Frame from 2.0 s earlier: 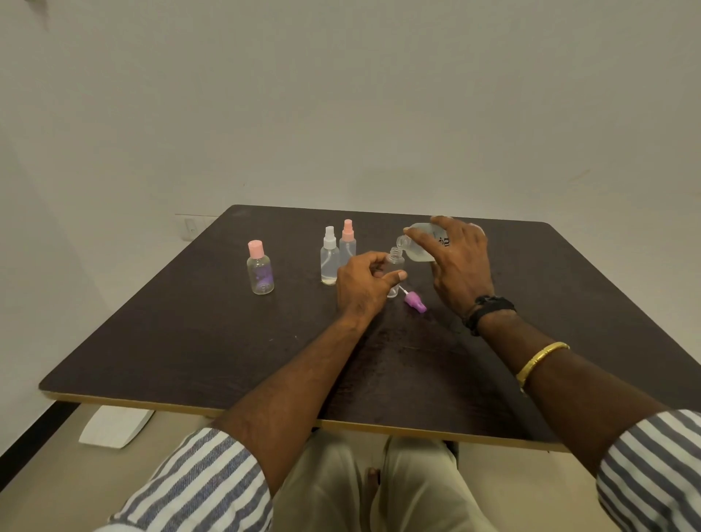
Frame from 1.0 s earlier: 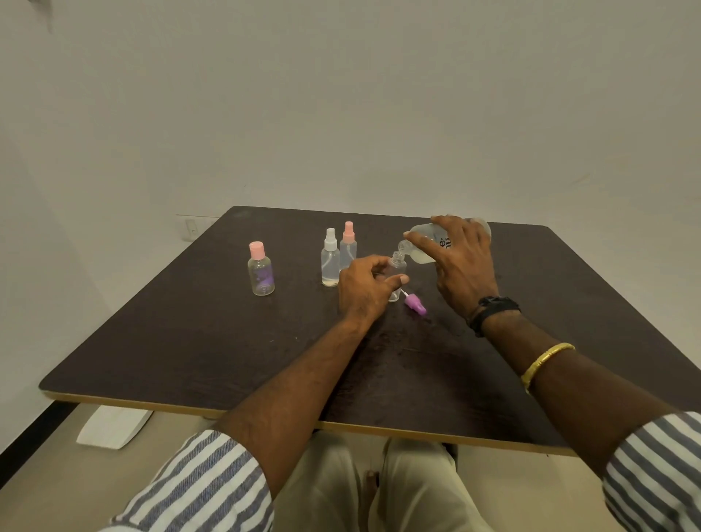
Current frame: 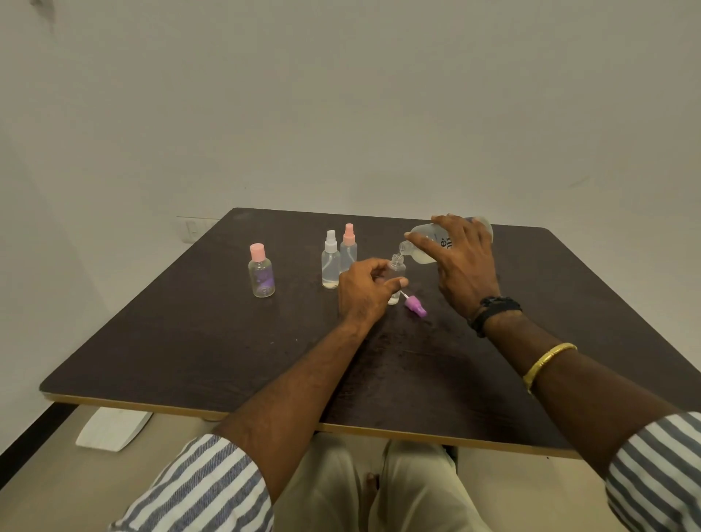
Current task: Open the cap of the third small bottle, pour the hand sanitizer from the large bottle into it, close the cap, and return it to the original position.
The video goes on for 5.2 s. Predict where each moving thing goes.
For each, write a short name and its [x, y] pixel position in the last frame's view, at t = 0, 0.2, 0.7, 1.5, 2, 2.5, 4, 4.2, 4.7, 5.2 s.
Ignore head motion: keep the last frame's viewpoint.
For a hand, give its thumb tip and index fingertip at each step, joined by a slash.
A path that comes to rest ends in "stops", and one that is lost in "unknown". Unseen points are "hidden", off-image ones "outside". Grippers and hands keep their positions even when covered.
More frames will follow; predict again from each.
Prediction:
large clear sanitizer bottle: [446, 240] [445, 239] [443, 239] [442, 239] [442, 240] [440, 241] [435, 252] [440, 251] [446, 258] [447, 257]
right hand: [453, 258]/[418, 230] [454, 257]/[418, 230] [452, 257]/[416, 230] [450, 257]/[414, 231] [450, 259]/[415, 233] [448, 259]/[412, 232] [426, 266]/[426, 222] [428, 256]/[449, 214] [432, 260]/[465, 222] [429, 246]/[447, 228]

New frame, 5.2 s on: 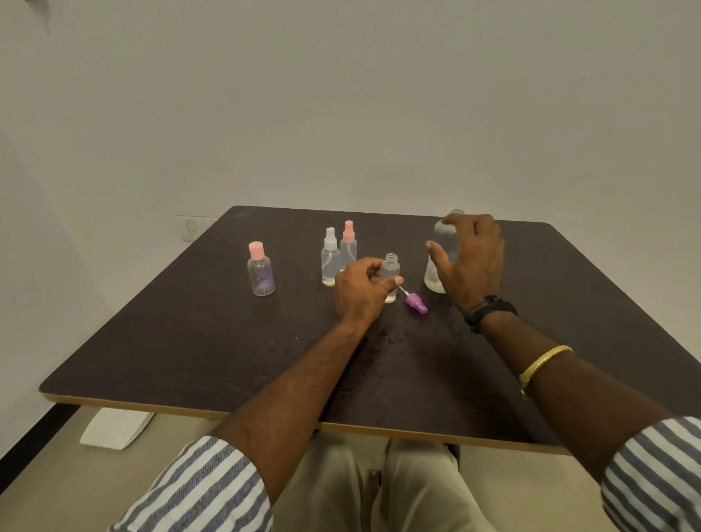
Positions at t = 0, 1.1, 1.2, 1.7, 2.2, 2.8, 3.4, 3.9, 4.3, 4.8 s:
purple spray cap with tube: [416, 303] [437, 238] [438, 234] [401, 251] [392, 253] stops
left hand: [401, 275]/[384, 263] [401, 278]/[384, 266] [401, 278]/[383, 266] [402, 279]/[386, 268] [400, 279]/[385, 273] [394, 278]/[386, 275] [399, 278]/[386, 274] [399, 279]/[385, 277] [400, 277]/[386, 275] [404, 276]/[384, 271]
right hand: [429, 242]/[447, 224] [429, 240]/[431, 234] [430, 236]/[431, 230] [392, 259]/[396, 247] [381, 257]/[389, 246] [376, 266]/[386, 245] [382, 261]/[388, 244] [375, 259]/[389, 237] [380, 259]/[390, 234] [385, 261]/[389, 239]

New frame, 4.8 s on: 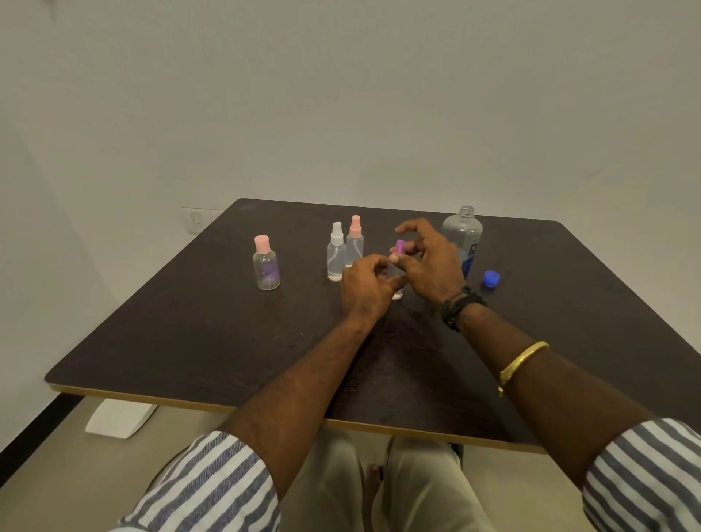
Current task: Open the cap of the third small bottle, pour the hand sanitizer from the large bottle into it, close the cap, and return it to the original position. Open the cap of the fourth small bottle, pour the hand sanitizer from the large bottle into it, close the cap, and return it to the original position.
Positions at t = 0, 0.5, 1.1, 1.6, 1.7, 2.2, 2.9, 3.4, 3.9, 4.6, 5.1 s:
small clear spray bottle: [396, 276] [387, 275] [326, 271] [318, 271] stops
purple spray cap with tube: [399, 248] [388, 246] [325, 243] [317, 242] stops
small bottle with purple label: [266, 270] [266, 270] [266, 270] [266, 270] [266, 270] [268, 269] [272, 269] [292, 260] [339, 262] [393, 270] [396, 273]
pink screw cap: [262, 242] [262, 242] [262, 242] [262, 242] [262, 242] [264, 243] [268, 244] [289, 231] [345, 231] [402, 244] [405, 247]
left hand: [413, 271]/[393, 266] [400, 270]/[383, 265] [338, 266]/[321, 259] [332, 268]/[312, 258] [332, 269]/[312, 257] [299, 248]/[277, 237] [282, 265]/[262, 254] [306, 257]/[282, 248] [360, 263]/[336, 239] [411, 269]/[395, 262] [408, 278]/[398, 259]
right hand: [394, 256]/[398, 233] [380, 255]/[397, 230] [350, 257]/[358, 247] [346, 265]/[353, 255] [345, 264]/[352, 255] [313, 251]/[318, 249] [288, 275]/[284, 249] [307, 236]/[313, 232] [326, 225]/[349, 225] [391, 240]/[399, 236] [401, 243]/[402, 239]

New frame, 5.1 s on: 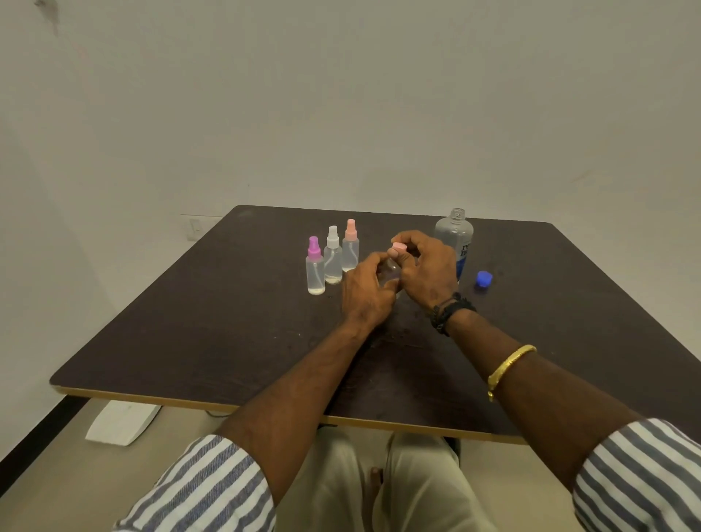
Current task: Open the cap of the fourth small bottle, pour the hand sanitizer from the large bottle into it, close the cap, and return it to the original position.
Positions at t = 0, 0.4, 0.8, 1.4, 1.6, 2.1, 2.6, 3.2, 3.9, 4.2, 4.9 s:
large clear sanitizer bottle: [451, 250] [451, 250] [451, 250] [451, 250] [451, 250] [451, 250] [451, 250] [451, 250] [451, 250] [450, 251] [438, 247]
pink screw cap: [398, 249] [404, 250] [397, 249] [395, 246] [392, 248] [393, 251] [408, 239] [416, 284] [417, 291] stops
right hand: [394, 245]/[396, 241] [387, 240]/[407, 249] [389, 244]/[396, 249] [379, 244]/[392, 230] [391, 250]/[388, 231] [382, 253]/[385, 233] [403, 237]/[398, 220] [413, 278]/[420, 280] [436, 243]/[457, 234] [428, 251]/[470, 224] [432, 261]/[429, 219]

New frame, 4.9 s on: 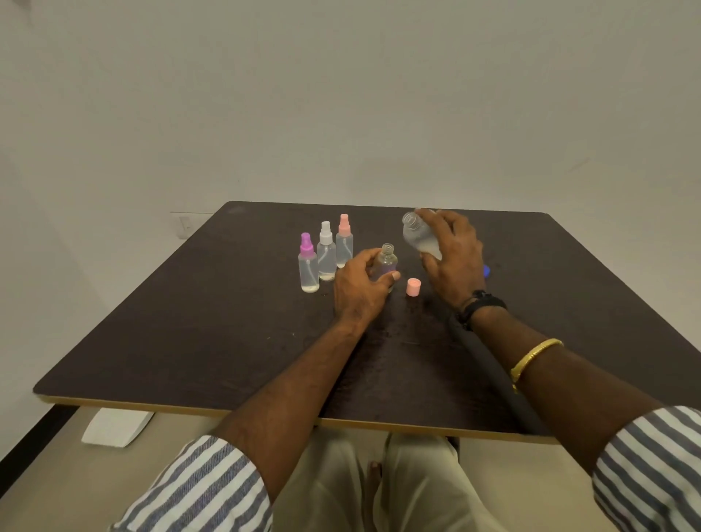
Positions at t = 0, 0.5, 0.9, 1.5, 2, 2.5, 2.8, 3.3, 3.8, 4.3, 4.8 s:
large clear sanitizer bottle: [433, 240] [433, 234] [435, 231] [437, 228] stops
right hand: [427, 255]/[424, 212] [438, 253]/[408, 222] [438, 251]/[407, 223] [442, 253]/[405, 224] [444, 251]/[407, 223] [446, 253]/[407, 222] [445, 251]/[407, 222] [448, 250]/[407, 222] stops

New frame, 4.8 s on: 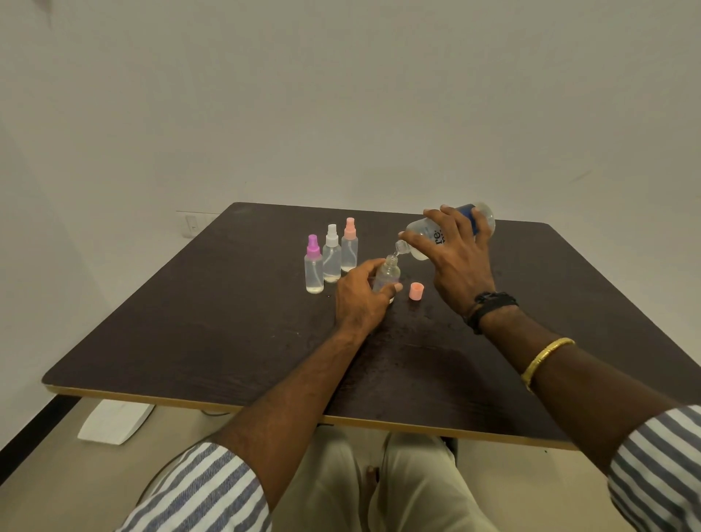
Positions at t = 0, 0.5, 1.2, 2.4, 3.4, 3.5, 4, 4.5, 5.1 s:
large clear sanitizer bottle: [445, 230] [445, 229] [442, 231] [438, 252] stops
small bottle with purple label: [387, 279] [387, 278] [386, 278] [386, 277] [380, 277] [380, 277] [378, 277] [372, 281] [365, 281]
pink screw cap: [416, 291] [416, 291] [416, 291] [416, 291] [409, 279] [410, 265] [387, 250] [377, 257] [367, 257]
left hand: [400, 282]/[384, 260] [400, 282]/[383, 260] [401, 281]/[383, 260] [400, 279]/[380, 259] [394, 280]/[378, 261] [395, 280]/[379, 261] [392, 280]/[375, 262] [385, 285]/[372, 265] [377, 281]/[364, 263]
right hand: [457, 257]/[414, 230] [458, 259]/[414, 230] [449, 256]/[410, 232] [416, 255]/[455, 219] [407, 273]/[407, 269] [409, 262]/[404, 249] [387, 248]/[394, 245] [367, 258]/[383, 252] [366, 257]/[369, 253]

